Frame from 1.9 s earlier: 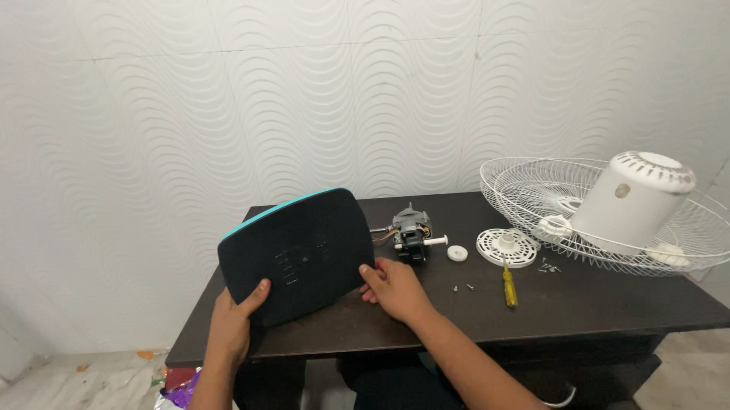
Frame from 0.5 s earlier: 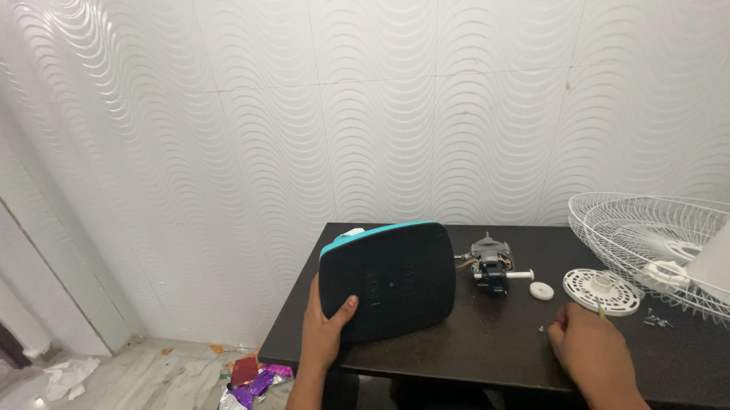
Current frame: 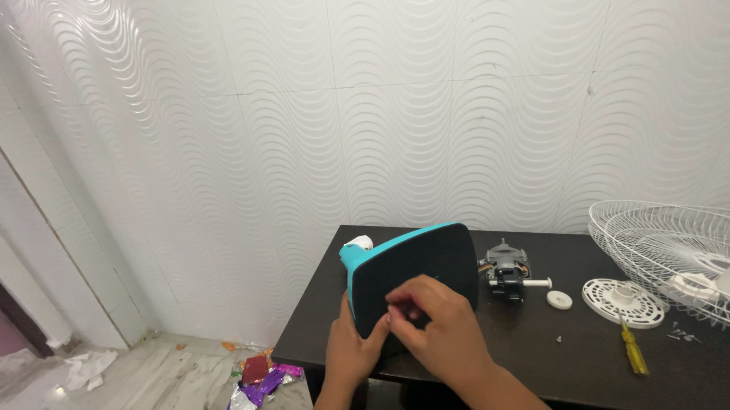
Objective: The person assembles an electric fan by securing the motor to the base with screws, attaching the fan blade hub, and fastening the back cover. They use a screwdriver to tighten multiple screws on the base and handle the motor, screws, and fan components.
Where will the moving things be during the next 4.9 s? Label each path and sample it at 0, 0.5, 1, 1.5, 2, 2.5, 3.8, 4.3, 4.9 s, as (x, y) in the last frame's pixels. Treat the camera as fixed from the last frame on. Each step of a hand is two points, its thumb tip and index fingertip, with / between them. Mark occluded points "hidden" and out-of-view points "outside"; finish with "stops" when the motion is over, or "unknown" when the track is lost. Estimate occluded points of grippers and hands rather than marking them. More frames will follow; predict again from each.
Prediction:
teal fan base with black bottom plate: (413, 276) (407, 281) (412, 280) (425, 285) (420, 281) (426, 285) (440, 314) (446, 306) (444, 313)
yellow-handled screwdriver: (632, 346) (632, 346) (632, 346) (632, 346) (632, 346) (632, 346) (632, 346) (626, 343) (554, 376)
small silver screw: (390, 307) (369, 299) (368, 296) (377, 285) (384, 312) (397, 328) (396, 340) (406, 321) (399, 334)
left hand: (393, 314)/(361, 284) (396, 328)/(364, 302) (403, 335)/(369, 305) (392, 301)/(366, 235) (402, 321)/(383, 265) (409, 330)/(388, 273) (424, 337)/(399, 277) (432, 333)/(417, 275) (427, 342)/(412, 284)
right hand: (393, 311)/(395, 299) (375, 307)/(376, 300) (372, 304)/(372, 292) (382, 297)/(384, 278) (385, 324)/(394, 312) (400, 338)/(405, 326) (519, 315)/(516, 316) (596, 346)/(617, 336) (552, 384)/(559, 360)

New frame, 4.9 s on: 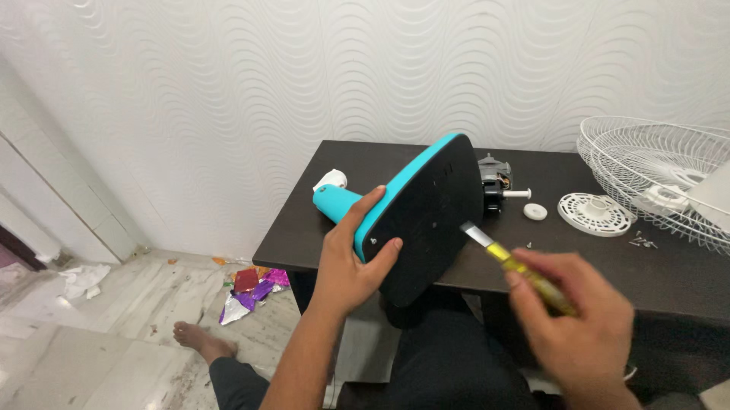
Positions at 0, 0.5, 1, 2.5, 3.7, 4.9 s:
teal fan base with black bottom plate: (417, 218) (423, 223) (421, 221) (436, 224) (443, 226) (450, 240)
yellow-handled screwdriver: (519, 270) (453, 293) (446, 290) (475, 315) (480, 324) (469, 331)
small silver screw: (373, 240) (383, 251) (383, 250) (411, 278) (414, 282) (413, 294)
left hand: (400, 246)/(386, 190) (406, 250)/(388, 194) (407, 252)/(388, 196) (431, 273)/(423, 211) (431, 278)/(422, 216) (438, 291)/(424, 226)
right hand: (517, 280)/(527, 259) (442, 303)/(449, 278) (444, 305)/(441, 282) (495, 324)/(491, 331) (469, 328)/(482, 295) (462, 338)/(449, 299)

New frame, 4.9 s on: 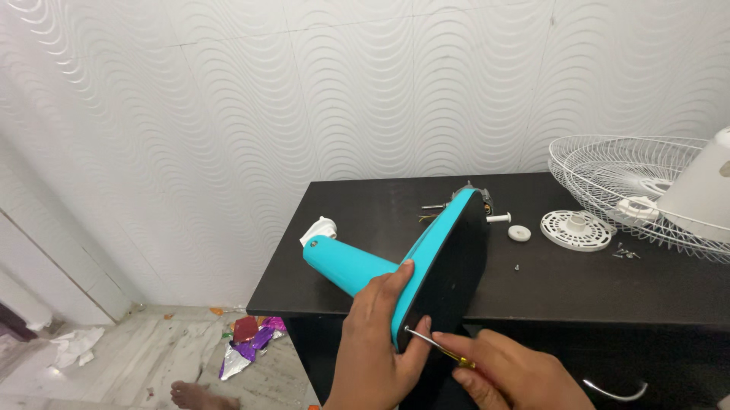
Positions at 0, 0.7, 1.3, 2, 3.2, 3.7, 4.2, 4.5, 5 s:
teal fan base with black bottom plate: (436, 273) (444, 282) (440, 286) (382, 243) (328, 244) (340, 248) (354, 256) (365, 250) (371, 321)
yellow-handled screwdriver: (465, 362) (449, 369) (446, 363) (572, 279) (574, 272) (581, 285) stops
small silver screw: (407, 328) (405, 334) (390, 333) (303, 288) hidden (325, 327) (333, 334) (338, 326) hidden
left hand: (429, 325)/(409, 262) (432, 331)/(410, 267) (418, 328)/(397, 271) (310, 263)/(306, 240) (319, 293)/(291, 266) (327, 278)/(315, 273) (328, 261)/(282, 232) (370, 185)/(325, 137) (348, 302)/(326, 253)
right hand: (459, 370)/(443, 330) (454, 374)/(442, 349) (465, 350)/(441, 348) (568, 286)/(584, 283) (549, 281)/(554, 272) (516, 268)/(523, 265) (498, 292)/(503, 288) (503, 289)/(504, 285) (509, 299)/(510, 294)

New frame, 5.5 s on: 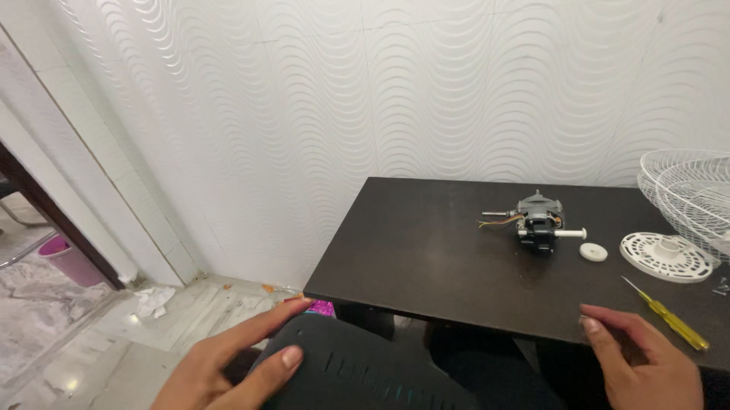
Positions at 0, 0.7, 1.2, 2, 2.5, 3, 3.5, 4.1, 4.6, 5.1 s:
teal fan base with black bottom plate: (359, 382) outside outside outside outside outside outside outside outside (447, 408)
small silver screw: (583, 320) (444, 310) (429, 311) (431, 318) (429, 319) (430, 320) (428, 320) (427, 320) (426, 320) (419, 318)
left hand: (288, 352)/(297, 311) (432, 325)/(439, 302) (428, 332)/(440, 303) (435, 357)/(426, 318) (438, 361)/(426, 320) (440, 363)/(427, 321) (439, 362)/(425, 320) (439, 365)/(420, 319) (439, 366)/(419, 323) (432, 357)/(412, 314)
right hand: (588, 325)/(587, 314) (452, 319)/(447, 308) (434, 316)/(433, 306) (438, 321)/(432, 308) (437, 326)/(429, 315) (439, 327)/(431, 317) (436, 330)/(433, 320) (431, 330)/(439, 328) (430, 327)/(434, 323) (640, 300)/(635, 292)

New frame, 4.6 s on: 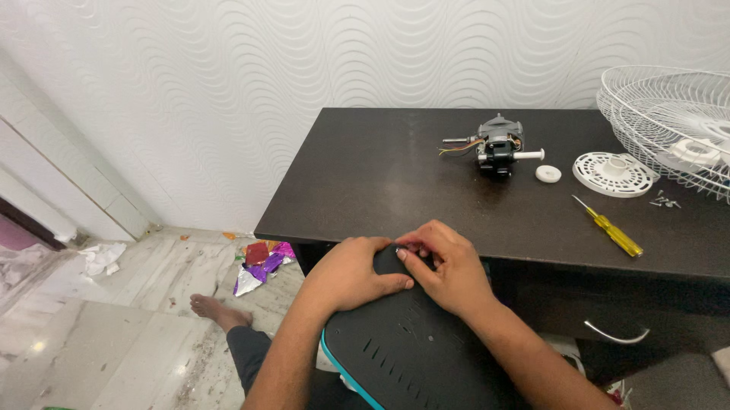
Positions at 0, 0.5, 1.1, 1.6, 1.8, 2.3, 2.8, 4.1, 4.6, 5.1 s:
teal fan base with black bottom plate: (417, 336) (417, 326) (419, 325) (416, 328) (418, 331) (416, 331) (421, 332) (426, 325) (429, 332) (433, 332)
yellow-handled screwdriver: (609, 228) (620, 223) (518, 240) (437, 234) (430, 227) (421, 227) (419, 226) (421, 216) (412, 223) (415, 224)
left hand: (410, 288)/(391, 253) (403, 281)/(384, 245) (406, 288)/(389, 248) (405, 287)/(385, 245) (406, 289)/(383, 242) (406, 289)/(382, 240) (405, 288)/(380, 241) (403, 291)/(400, 244) stops
right hand: (401, 254)/(405, 251) (599, 216)/(596, 209) (523, 249)/(528, 237) (446, 239)/(450, 200) (439, 234)/(444, 186) (434, 231)/(432, 184) (431, 230)/(424, 192) (418, 214)/(415, 175) (411, 224)/(406, 185) (408, 223)/(419, 207)

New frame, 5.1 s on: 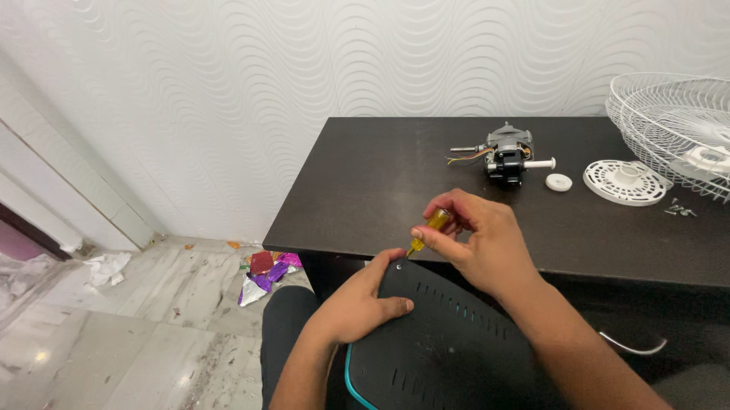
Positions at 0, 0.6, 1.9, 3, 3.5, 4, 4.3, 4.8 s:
teal fan base with black bottom plate: (443, 344) (463, 348) (431, 355) (394, 345) (382, 369) (385, 370) (380, 371) (367, 348)
yellow-handled screwdriver: (423, 236) (452, 265) (489, 330) (488, 361) (472, 363) (473, 361) (473, 369) (469, 354)
small silver screw: (398, 266) (410, 282) (436, 315) (430, 335) (421, 336) (426, 336) (425, 339) (392, 330)
left hand: (413, 306)/(403, 252) (432, 327)/(400, 265) (441, 362)/(444, 281) (409, 369)/(441, 302) (409, 375)/(438, 317) (415, 374)/(446, 319) (410, 372)/(439, 322) (372, 372)/(406, 315)
right hand: (417, 234)/(427, 218) (446, 278)/(449, 259) (489, 347)/(477, 328) (493, 353)/(476, 375) (463, 383)/(454, 352) (467, 366)/(469, 362) (457, 381)/(455, 354) (477, 341)/(456, 348)

